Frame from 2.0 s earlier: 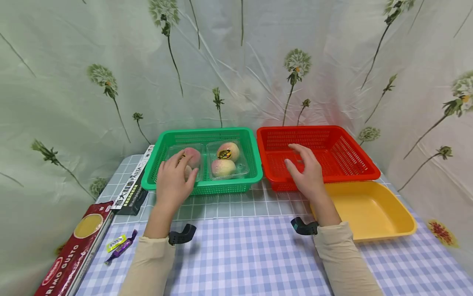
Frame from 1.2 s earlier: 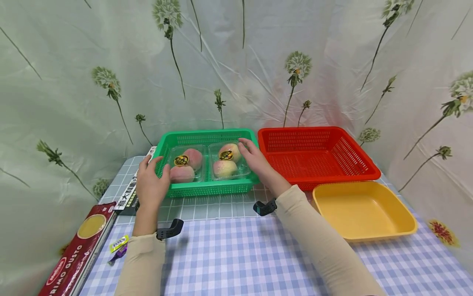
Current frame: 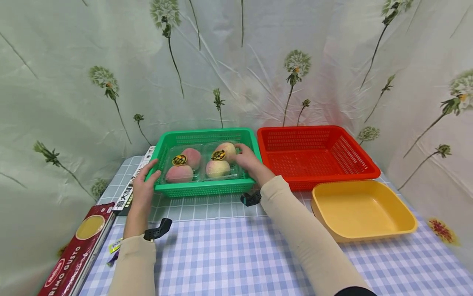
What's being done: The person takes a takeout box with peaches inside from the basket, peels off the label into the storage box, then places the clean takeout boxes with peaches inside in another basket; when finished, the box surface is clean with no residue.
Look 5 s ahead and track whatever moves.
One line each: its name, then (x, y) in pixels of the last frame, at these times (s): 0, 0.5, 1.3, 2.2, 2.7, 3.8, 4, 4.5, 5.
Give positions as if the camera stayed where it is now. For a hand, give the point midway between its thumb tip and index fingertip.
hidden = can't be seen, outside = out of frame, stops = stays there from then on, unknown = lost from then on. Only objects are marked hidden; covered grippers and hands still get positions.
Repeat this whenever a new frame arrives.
clear plastic box of yellow-pink peaches: (222, 161) (225, 159) (230, 146) (249, 189) (253, 217) stops
round black and gold label: (219, 155) (216, 154) (225, 138) (253, 184) (256, 216) (253, 211) stops
left hand: (153, 165) (153, 165) (153, 165) (146, 165) (192, 166) (240, 211) (241, 209) (236, 203) (236, 203)
right hand: (229, 150) (223, 150) (236, 138) (263, 172) (260, 193) (261, 195) (265, 193) (252, 204) (247, 209)

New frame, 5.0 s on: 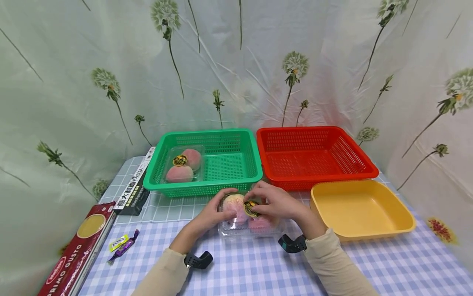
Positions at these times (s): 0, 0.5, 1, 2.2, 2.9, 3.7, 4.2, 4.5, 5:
round black and gold label: (252, 208) (252, 207) (252, 208) (253, 207) (286, 187) (327, 199) (328, 201) (327, 208) (327, 208)
right hand: (246, 208) (246, 211) (243, 204) (246, 204) (283, 187) (325, 199) (328, 200) (329, 200) (331, 178)

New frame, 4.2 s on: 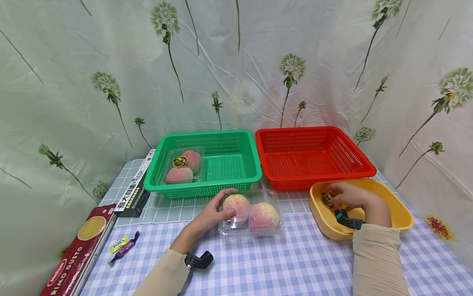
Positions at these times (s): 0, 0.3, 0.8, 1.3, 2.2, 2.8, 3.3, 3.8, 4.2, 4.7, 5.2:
clear plastic box of yellow-pink peaches: (251, 215) (252, 215) (254, 219) (254, 226) (270, 183) (293, 151) (302, 159) (305, 162) (314, 162) stops
left hand: (235, 202) (235, 199) (234, 197) (236, 208) (245, 170) (275, 141) (286, 147) (292, 162) (303, 167) (304, 157) (300, 174)
right hand: (326, 199) (328, 199) (329, 177) (349, 163) (356, 166) stops

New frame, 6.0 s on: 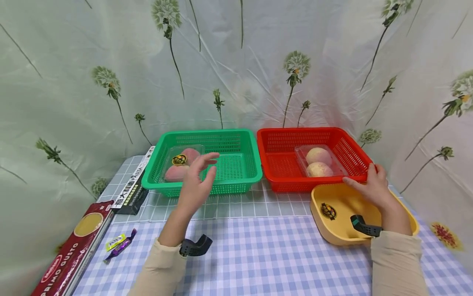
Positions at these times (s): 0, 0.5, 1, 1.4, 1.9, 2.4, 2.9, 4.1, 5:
clear plastic box of pink peaches: (183, 164) (183, 164) (183, 164) (183, 164) (183, 164) (183, 164) (184, 164) (202, 161) (224, 162)
round black and gold label: (179, 160) (179, 160) (179, 160) (179, 160) (179, 160) (179, 160) (178, 159) (198, 154) (223, 152)
left hand: (215, 162) (172, 159) (151, 162) (149, 164) (151, 165) (152, 166) (151, 166) (152, 167) (153, 162)
right hand: (359, 170) (353, 163) (306, 157) (261, 162) (219, 161) (201, 163) (197, 161) (216, 150) (249, 150)

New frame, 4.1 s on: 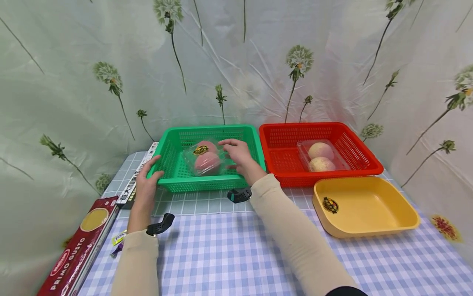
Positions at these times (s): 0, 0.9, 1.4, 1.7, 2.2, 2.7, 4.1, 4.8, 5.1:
clear plastic box of pink peaches: (205, 157) (228, 158) (243, 188) (251, 209) (254, 211) stops
round black and gold label: (201, 150) (228, 148) (244, 183) (249, 207) (254, 210) (257, 204) (258, 207) stops
left hand: (156, 163) (157, 158) (178, 146) (207, 162) (231, 195) (236, 203) stops
right hand: (219, 146) (252, 145) (265, 169) (267, 185) (265, 189) (269, 193) (259, 200) (257, 204) (255, 204)

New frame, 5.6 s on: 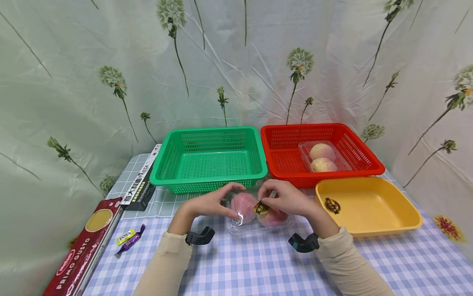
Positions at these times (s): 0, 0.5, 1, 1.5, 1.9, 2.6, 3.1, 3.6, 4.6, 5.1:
clear plastic box of pink peaches: (258, 211) (258, 211) (258, 212) (258, 212) (258, 212) (258, 212) (259, 211) (261, 212) (266, 222) (268, 224)
round black and gold label: (261, 208) (277, 191) (313, 172) (339, 185) (348, 194) (350, 200) stops
left hand: (241, 204) (240, 204) (240, 204) (240, 204) (240, 204) (239, 203) (239, 199) (244, 197) (256, 202) (258, 204)
right hand: (259, 203) (271, 189) (309, 172) (336, 186) (341, 199) (349, 199) (354, 179) (366, 161) unknown

